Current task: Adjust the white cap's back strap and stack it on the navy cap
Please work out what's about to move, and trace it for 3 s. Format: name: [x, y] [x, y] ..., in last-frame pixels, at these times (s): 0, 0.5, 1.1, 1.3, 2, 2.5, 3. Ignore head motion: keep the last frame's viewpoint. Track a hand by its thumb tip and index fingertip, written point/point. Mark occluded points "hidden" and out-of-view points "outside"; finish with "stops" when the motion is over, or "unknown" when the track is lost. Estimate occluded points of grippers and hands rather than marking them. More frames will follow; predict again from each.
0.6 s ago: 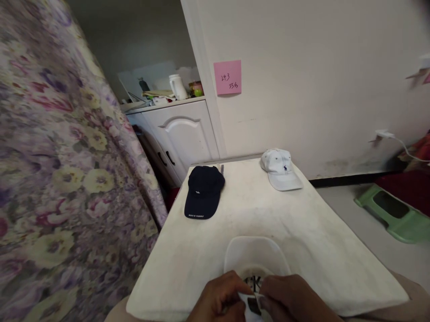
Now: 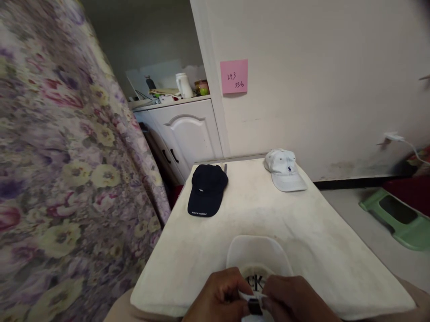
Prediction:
left hand: [256, 314]/[253, 309] [258, 310]/[254, 306] [250, 315]/[255, 309] [248, 318]/[255, 314] [247, 318]/[253, 314] [250, 314]/[256, 309] [255, 318]/[260, 315]
right hand: [267, 306]/[277, 313] [266, 309]/[277, 315] [278, 318]/outside [275, 318]/outside [267, 317]/outside outside [269, 311]/outside

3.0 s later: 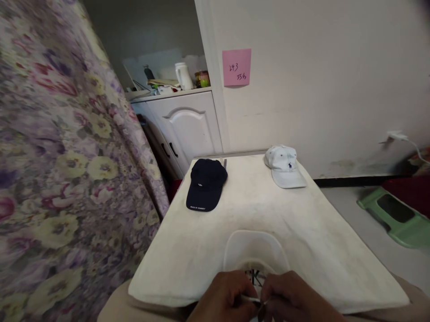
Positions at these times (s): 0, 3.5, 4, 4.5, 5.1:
left hand: [251, 312]/[256, 309] [259, 316]/[263, 311] [260, 308]/[259, 313] [264, 318]/outside [266, 305]/[264, 320]

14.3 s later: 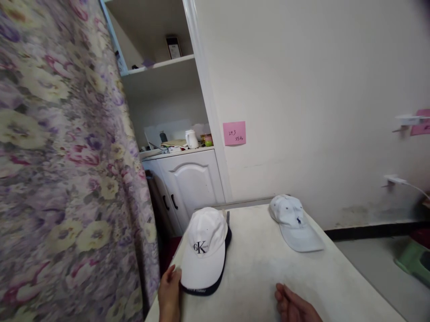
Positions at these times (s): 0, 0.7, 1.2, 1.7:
left hand: [180, 269]/[176, 266] [264, 293]/[267, 295] unknown
right hand: [279, 288]/[278, 287] [288, 281]/[287, 279] [310, 249]/[310, 247] [305, 237]/[305, 238]

